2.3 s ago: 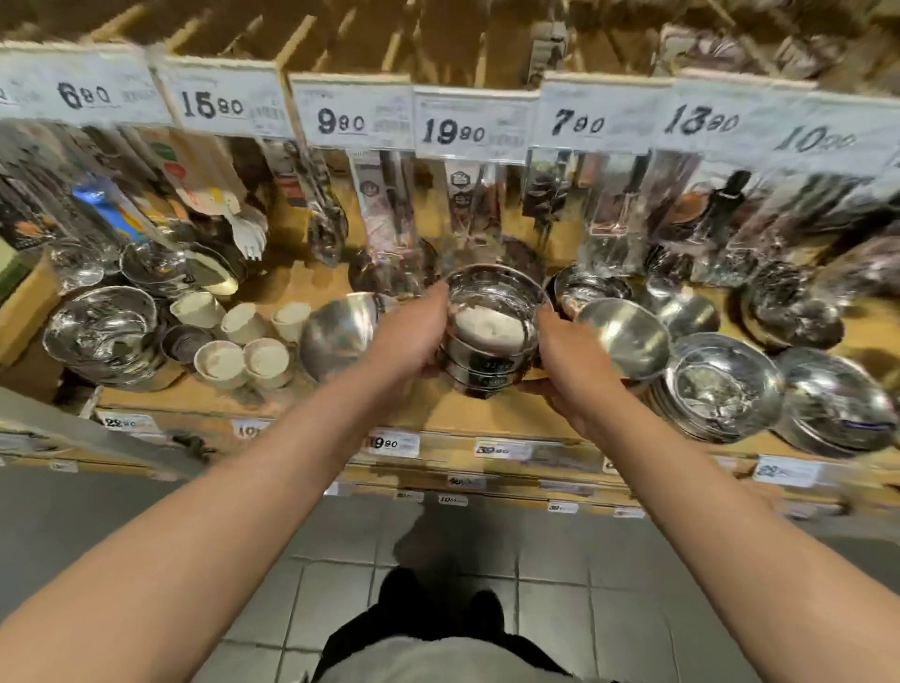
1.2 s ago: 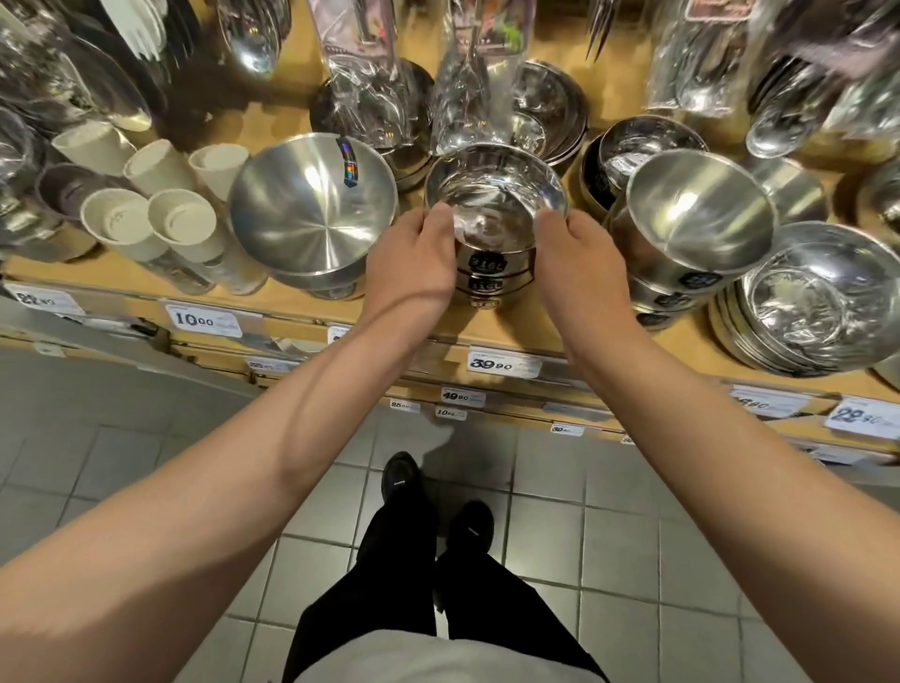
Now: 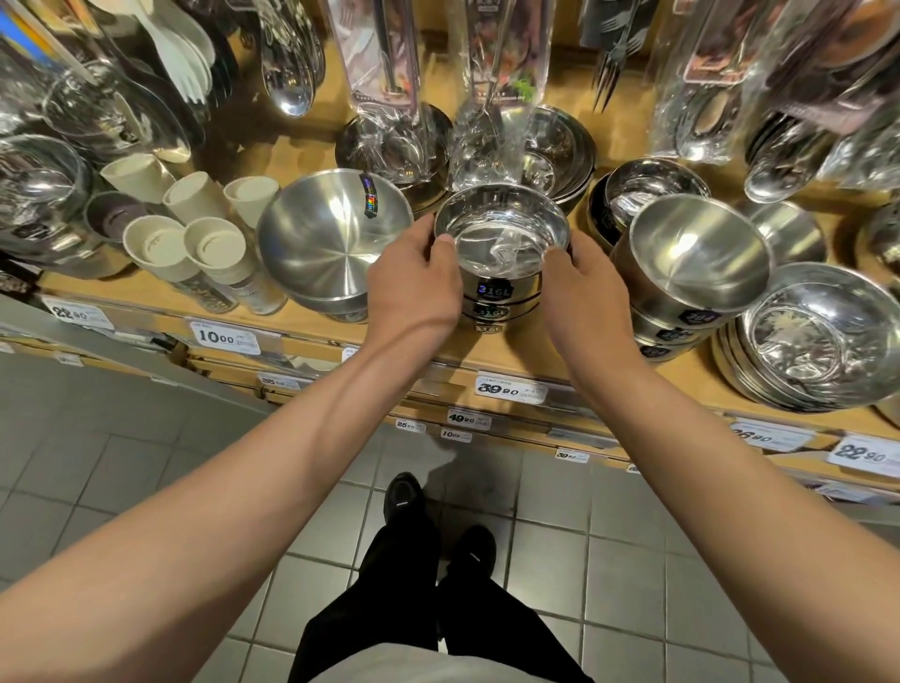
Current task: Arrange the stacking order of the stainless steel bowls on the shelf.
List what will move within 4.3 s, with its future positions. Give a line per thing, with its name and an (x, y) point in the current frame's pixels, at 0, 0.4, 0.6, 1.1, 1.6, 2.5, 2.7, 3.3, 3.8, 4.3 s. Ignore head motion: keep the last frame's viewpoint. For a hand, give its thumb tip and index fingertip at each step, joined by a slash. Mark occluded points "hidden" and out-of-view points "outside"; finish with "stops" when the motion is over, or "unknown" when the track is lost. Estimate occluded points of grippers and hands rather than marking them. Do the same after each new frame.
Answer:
wide brushed steel dish: (336, 238) (336, 238) (336, 238) (336, 238) (336, 238) (358, 245) (364, 247) (456, 268) (517, 378) (485, 388)
polished straight-sided steel bowl: hidden hidden hidden hidden hidden hidden hidden (324, 263) (352, 264) (349, 280)
left hand: (435, 234)/(453, 239) (441, 238)/(438, 218) (440, 247)/(440, 227) (442, 243)/(435, 230) (372, 314)/(393, 319) (265, 267)/(255, 259) (262, 268)/(260, 245) (290, 271)/(292, 269) (343, 291)/(346, 295) (312, 311)/(326, 304)
right hand: (557, 253)/(530, 257) (556, 252)/(524, 234) (556, 249)/(529, 221) (564, 251)/(534, 247) (544, 323)/(525, 334) (349, 264)/(368, 273) (360, 293)/(357, 287) (470, 333)/(470, 327) (536, 464)/(528, 470) (506, 469)/(498, 466)

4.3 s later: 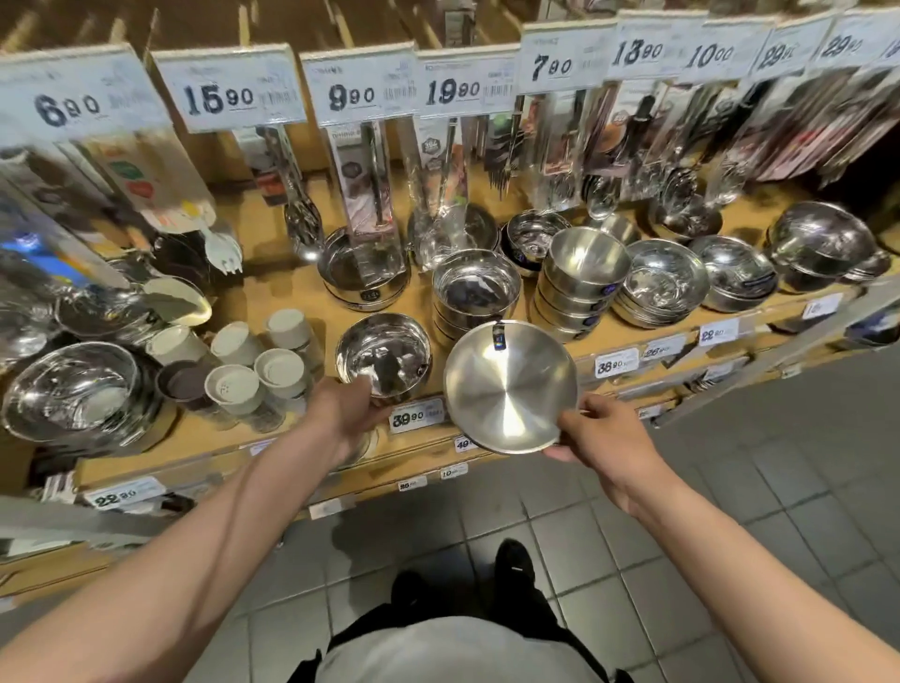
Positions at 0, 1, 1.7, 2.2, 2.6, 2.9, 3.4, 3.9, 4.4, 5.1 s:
wide brushed steel dish: (510, 386) (388, 362) (379, 364) stops
polished straight-sided steel bowl: (384, 356) (295, 400) (461, 342) (558, 327) (669, 345) (748, 343) (787, 313) (793, 294) (734, 280) (634, 223)
left hand: (372, 387)/(367, 382) (271, 431)/(268, 421) (419, 342)/(419, 355) (514, 313)/(516, 321) (650, 338)/(610, 324) (722, 344)/(720, 337) (748, 316)/(754, 303) (762, 292)/(731, 278) (718, 288)/(692, 277) (603, 242)/(607, 245)
right hand: (556, 421)/(552, 420) (417, 391)/(413, 391) (499, 326)/(486, 323) (595, 336)/(583, 330) (707, 356)/(690, 341) (788, 348)/(766, 329) (827, 320)/(809, 305) (837, 295)/(823, 285) (764, 277)/(743, 260) (668, 220)/(644, 206)

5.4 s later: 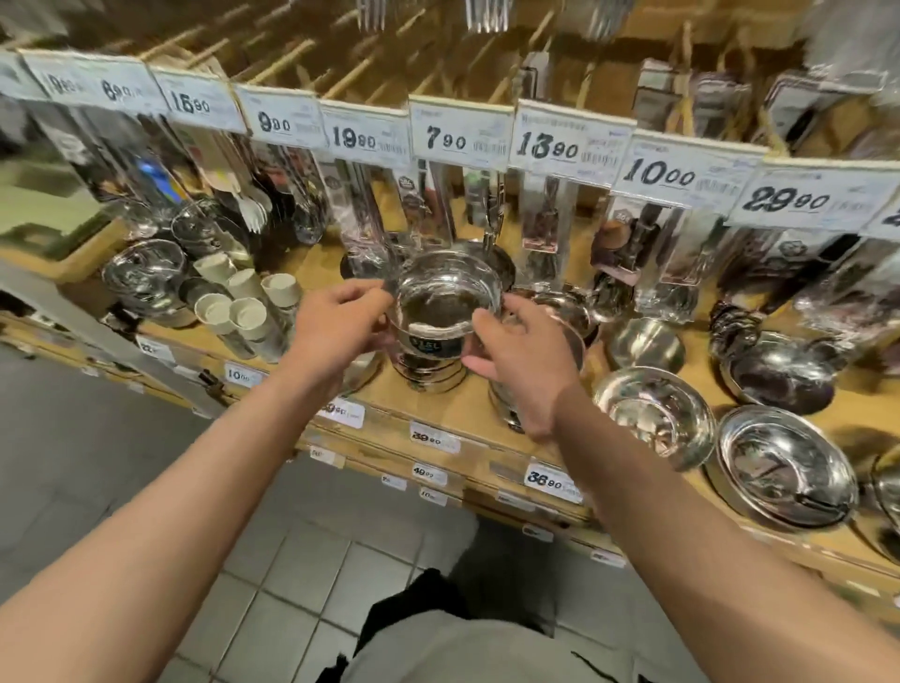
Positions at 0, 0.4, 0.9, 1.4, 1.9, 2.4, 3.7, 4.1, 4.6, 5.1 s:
polished straight-sided steel bowl: (442, 301) (415, 297) (422, 304) (425, 308) (417, 308) stops
shiny wide-rimmed steel bowl: (785, 465) (785, 465) (785, 465) (785, 465) (785, 465) (785, 465) (780, 464) (775, 464) (805, 472) (792, 479)
left hand: (388, 300)/(401, 297) (375, 289)/(387, 286) (379, 305)/(388, 297) (379, 310)/(390, 307) (366, 298)/(371, 283) (457, 360)/(465, 352) (755, 482)/(732, 501) (744, 487)/(732, 498) (792, 497)/(779, 498) (724, 475)/(740, 467)
right hand: (476, 312)/(497, 293) (441, 307)/(429, 297) (455, 322)/(448, 313) (458, 326)/(453, 317) (451, 321)/(446, 324) (598, 418)/(618, 406) (895, 569)/(869, 546) outside/(890, 580) outside (881, 507)/(871, 482)

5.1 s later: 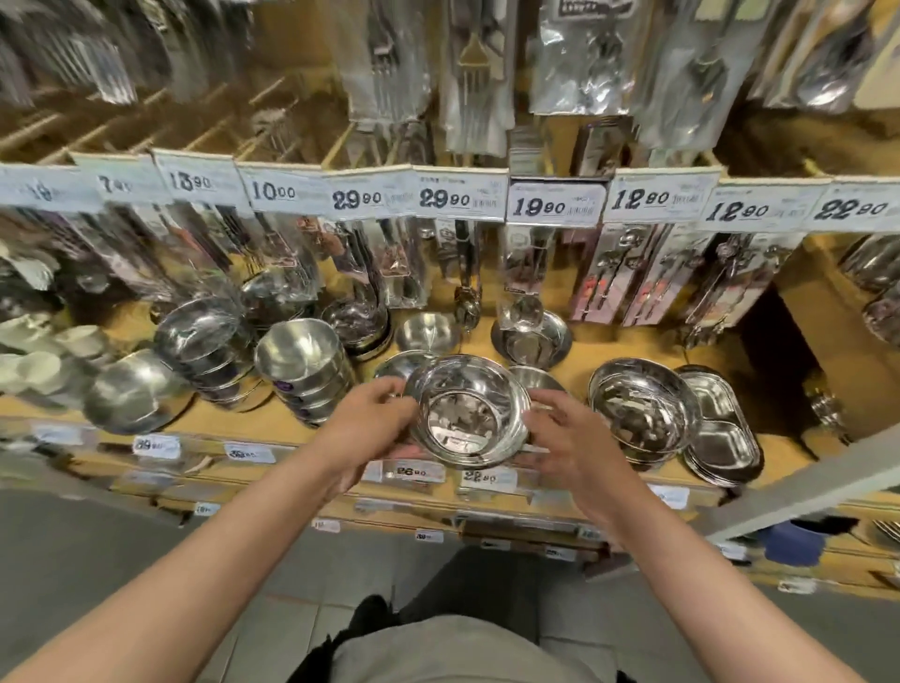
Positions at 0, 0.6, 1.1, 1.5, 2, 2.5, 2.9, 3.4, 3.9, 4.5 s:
shiny wide-rimmed steel bowl: (467, 410) (235, 325) (204, 316) (197, 315) (196, 316) (209, 306) (278, 327) (333, 349) (384, 381) (597, 395)
left hand: (414, 417)/(427, 408) (173, 324)/(178, 326) (159, 320)/(165, 322) (150, 327)/(163, 317) (149, 323)/(165, 316) (161, 311)/(171, 311) (233, 328)/(227, 329) (289, 344)/(295, 350) (337, 375)/(336, 381) (537, 393)/(538, 400)
right hand: (516, 414)/(512, 398) (272, 342)/(290, 328) (232, 322)/(243, 314) (227, 327)/(233, 317) (225, 329)/(234, 319) (253, 321)/(252, 308) (330, 339)/(326, 335) (384, 360)/(377, 362) (442, 390)/(437, 386) (652, 415)/(645, 413)

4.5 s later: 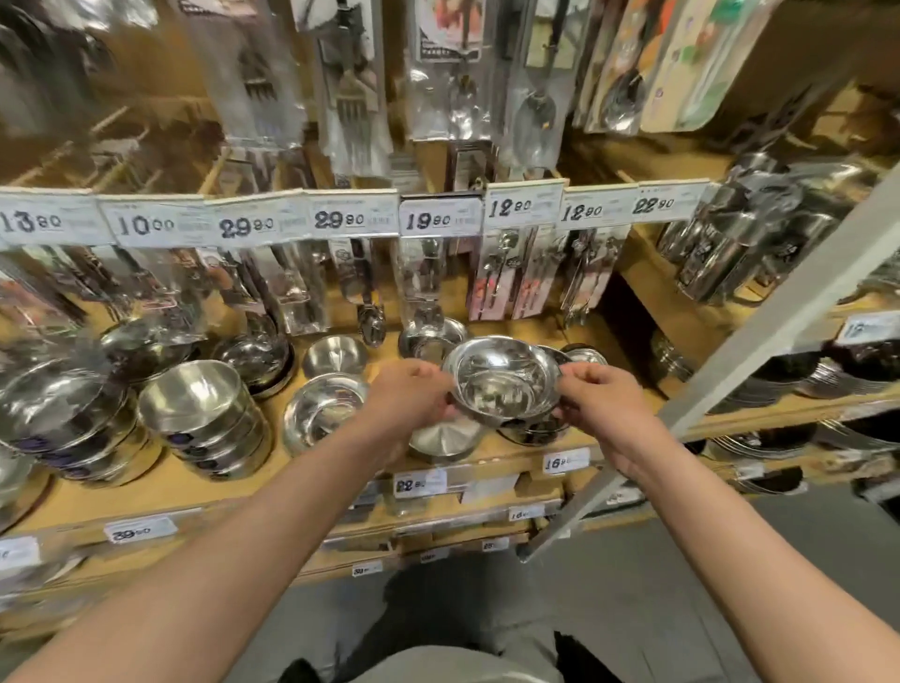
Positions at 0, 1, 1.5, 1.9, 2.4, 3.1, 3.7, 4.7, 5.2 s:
shiny wide-rimmed steel bowl: (502, 379) (494, 374) (333, 402) (320, 406) (324, 413) (327, 412) stops
left hand: (452, 388)/(453, 395) (434, 391)/(447, 394) (280, 422)/(295, 419) (274, 427)/(286, 414) (272, 425)/(286, 405) (271, 420)/(272, 405) (287, 412)/(285, 407) (366, 365)/(372, 355) (341, 360)/(350, 356)
right hand: (549, 386)/(543, 387) (535, 374)/(543, 385) (374, 399)/(377, 381) (370, 407)/(369, 405) (371, 415)/(379, 410) (370, 414)/(375, 410) (414, 387)/(409, 385) (451, 350)/(462, 352) (454, 353)/(456, 348)

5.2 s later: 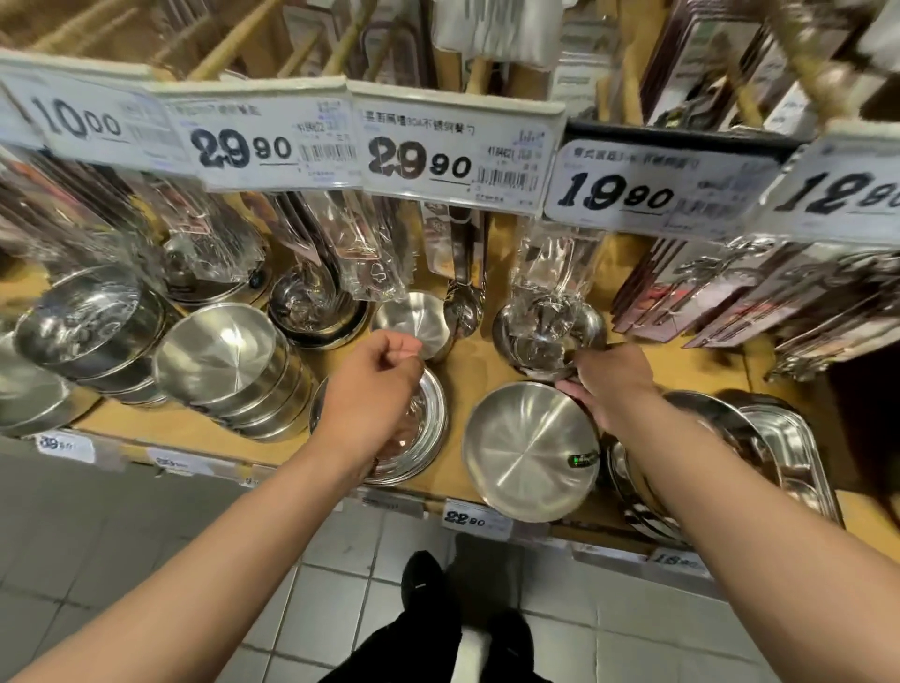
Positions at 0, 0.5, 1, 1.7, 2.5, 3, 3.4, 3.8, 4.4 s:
shiny wide-rimmed steel bowl: (548, 335) (545, 361) (546, 438) (552, 444) (568, 420) (590, 433) (611, 452) (665, 466) (718, 469)
small brushed steel bowl: (413, 324) (413, 324) (413, 324) (413, 324) (417, 325) (454, 330) (506, 338) (541, 368) (553, 405)
left hand: (410, 353)/(422, 352) (428, 384)/(440, 379) (424, 444)/(427, 446) (354, 404)/(368, 414) (379, 311)/(380, 319) (424, 322)/(422, 326) (474, 331)/(478, 329) (498, 372)/(493, 365) (519, 421)/(507, 418)
right hand: (570, 359)/(575, 354) (564, 390)/(568, 396) (589, 472)/(579, 460) (601, 487)/(593, 475) (593, 473)/(594, 461) (612, 501)/(607, 486) (628, 521)/(629, 503) (682, 535)/(692, 514) (758, 542)/(752, 518)

